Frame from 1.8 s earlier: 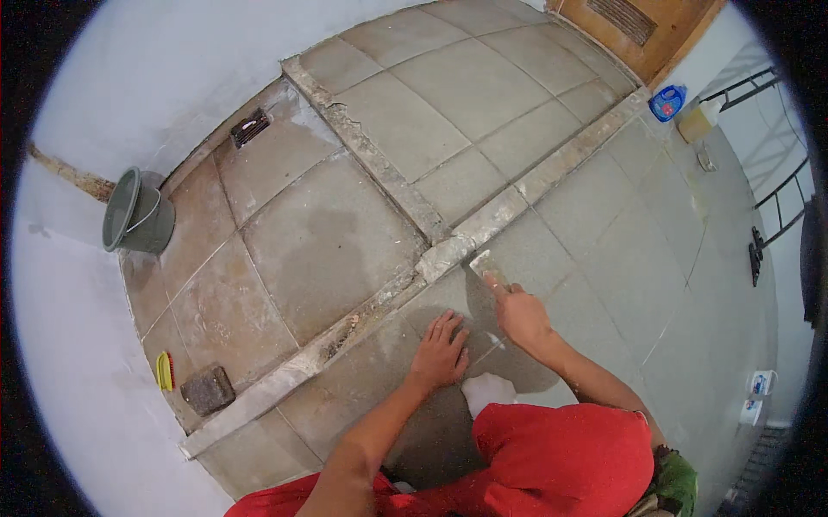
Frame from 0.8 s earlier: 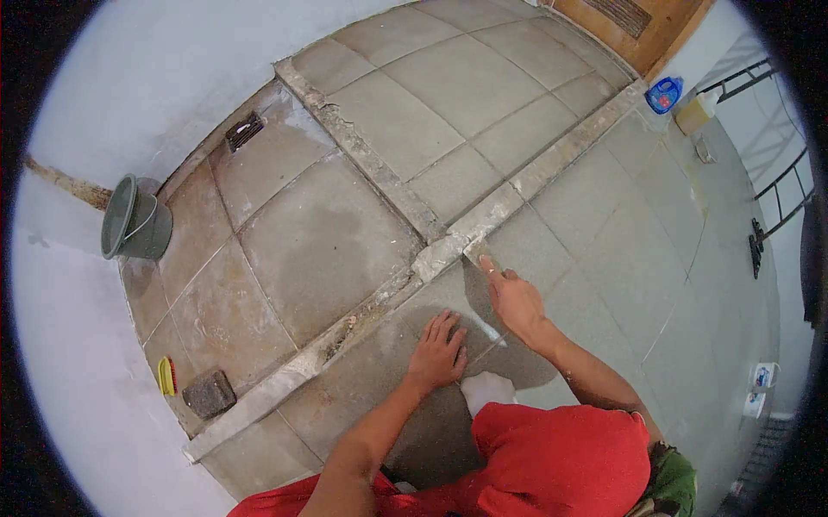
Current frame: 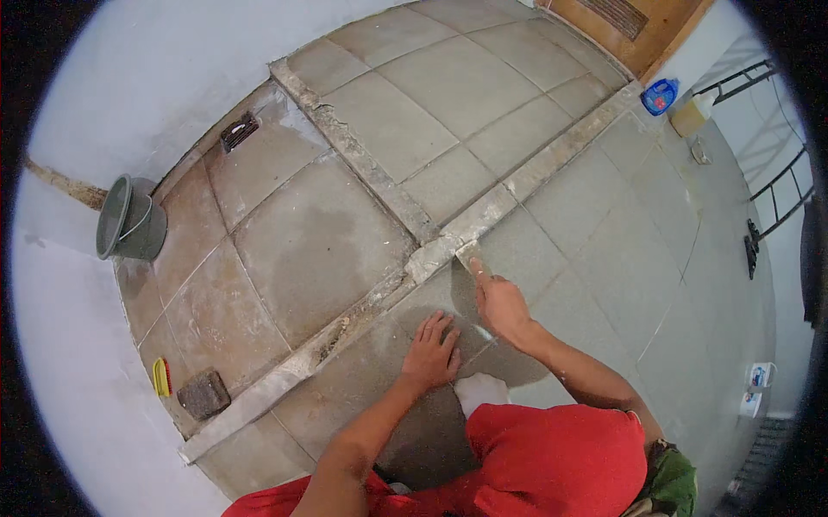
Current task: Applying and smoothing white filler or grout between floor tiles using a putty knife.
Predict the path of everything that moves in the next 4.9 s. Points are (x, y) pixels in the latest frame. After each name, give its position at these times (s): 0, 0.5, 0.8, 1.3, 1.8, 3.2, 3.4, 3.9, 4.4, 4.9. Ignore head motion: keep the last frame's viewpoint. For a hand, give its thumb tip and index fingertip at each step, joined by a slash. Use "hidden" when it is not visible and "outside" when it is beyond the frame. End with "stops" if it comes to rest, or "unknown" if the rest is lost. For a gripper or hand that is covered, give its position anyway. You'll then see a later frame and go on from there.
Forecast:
putty knife with dark handle: (476, 264) (474, 260) (475, 259) (475, 261) (475, 262) (475, 242) (479, 254) (477, 259) (478, 261) (469, 243)
right hand: (481, 288)/(476, 257) (479, 285)/(475, 256) (481, 284)/(477, 256) (482, 287)/(477, 256) (484, 287)/(478, 258) (479, 270)/(472, 244) (486, 276)/(481, 250) (485, 281)/(480, 253) (483, 282)/(478, 254) (476, 268)/(473, 239)

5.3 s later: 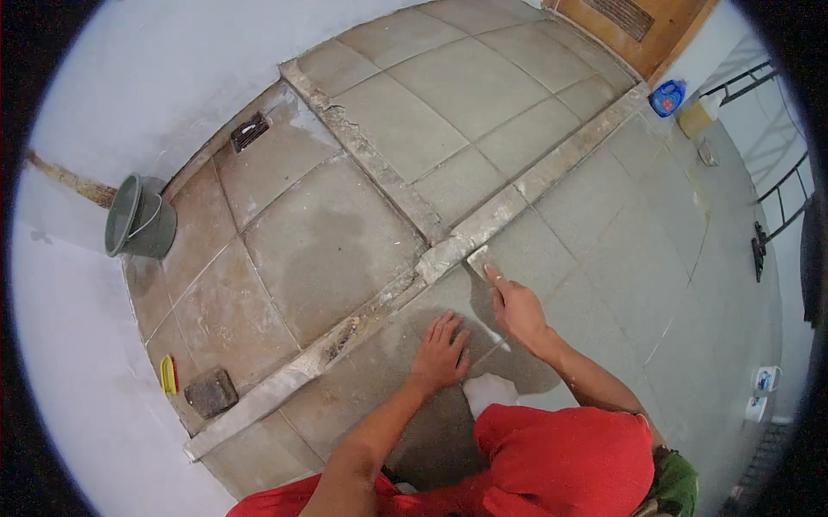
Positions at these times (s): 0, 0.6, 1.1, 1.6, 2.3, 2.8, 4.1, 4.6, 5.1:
putty knife with dark handle: (488, 268) (487, 259) (488, 257) (488, 259) (488, 257) (487, 257) (504, 244) (495, 244) (497, 250)
right hand: (496, 290)/(491, 262) (495, 283)/(490, 253) (496, 283)/(491, 255) (496, 283)/(491, 254) (495, 282)/(491, 254) (493, 281)/(490, 253) (506, 263)/(503, 242) stops

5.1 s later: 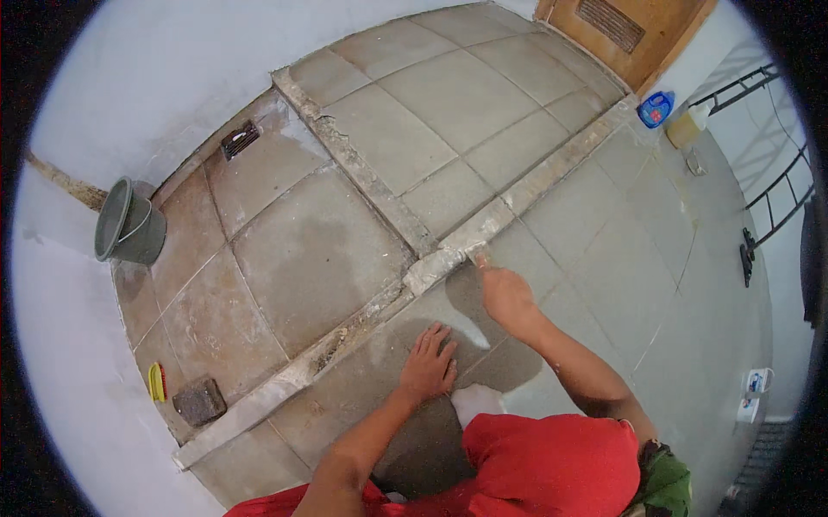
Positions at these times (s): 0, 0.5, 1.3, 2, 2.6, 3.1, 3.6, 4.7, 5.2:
putty knife with dark handle: (484, 261) (486, 252) (479, 263) (481, 260) (508, 226) (498, 251) (457, 265) (454, 278) (514, 294)
right hand: (492, 277)/(487, 248) (493, 275)/(488, 248) (491, 288)/(481, 254) (492, 283)/(481, 250) (512, 247)/(513, 221) (491, 252)/(493, 231) (473, 263)/(468, 236) (464, 269)/(455, 242) (522, 307)/(516, 282)

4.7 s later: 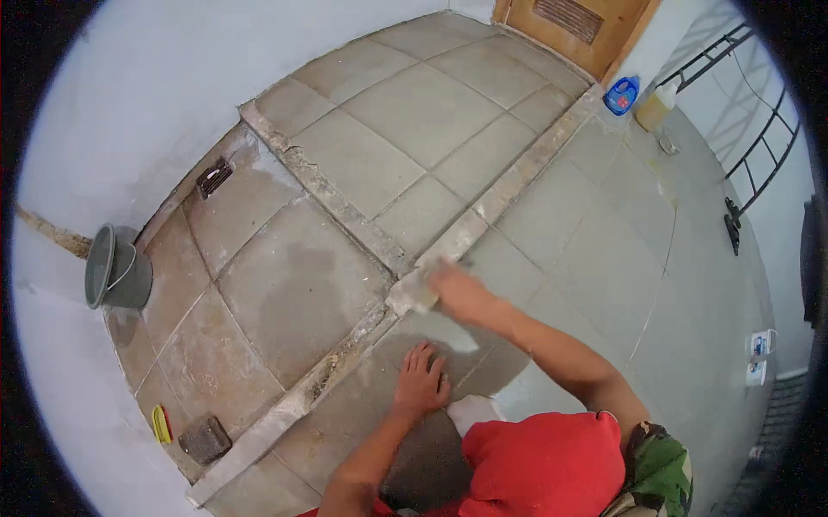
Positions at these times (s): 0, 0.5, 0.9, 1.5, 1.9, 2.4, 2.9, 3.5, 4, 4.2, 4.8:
putty knife with dark handle: (436, 293) (498, 302) (469, 287) (489, 282) (441, 335) (478, 281) (475, 296) (492, 322) (515, 291) (519, 298) (513, 311)
left hand: (444, 374)/(442, 354) (445, 373)/(441, 354) (444, 375)/(442, 354) (449, 372)/(445, 352) (445, 375)/(439, 354) (445, 373)/(442, 352) (448, 374)/(443, 351) (452, 371)/(446, 342) (474, 315)/(465, 281) (403, 355)/(389, 322) (396, 373)/(400, 349)
right hand: (445, 283)/(432, 258) (508, 314)/(499, 289) (480, 299)/(469, 285) (490, 282)/(494, 261) (434, 339)/(427, 342) (475, 277)/(471, 273) (464, 302)/(459, 301) (467, 308)/(471, 309) (497, 279)/(501, 285) (505, 283)/(510, 289) (495, 300)/(500, 305)

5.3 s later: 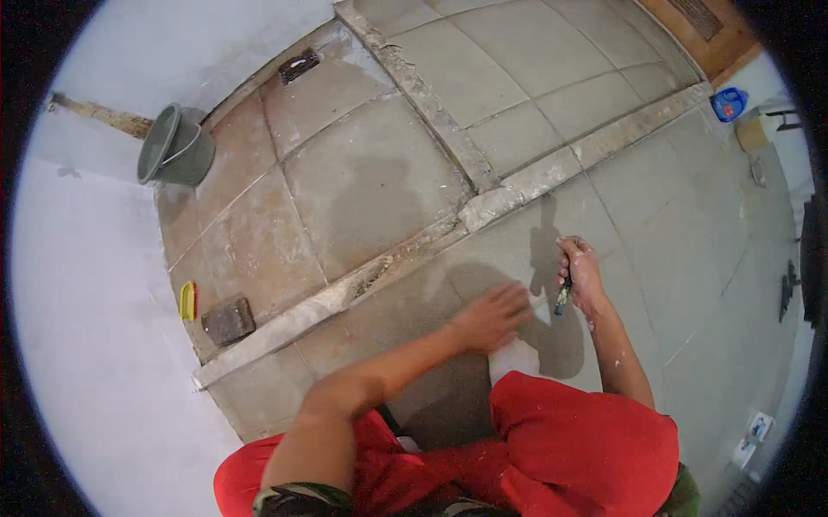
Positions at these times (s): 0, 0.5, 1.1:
putty knife with dark handle: (572, 256) (589, 263) (561, 268)
left hand: (508, 321)/(522, 296) (395, 255)/(400, 232) (445, 331)/(464, 310)
right hand: (561, 237)/(566, 244) (578, 242)/(581, 249) (546, 264)/(554, 261)

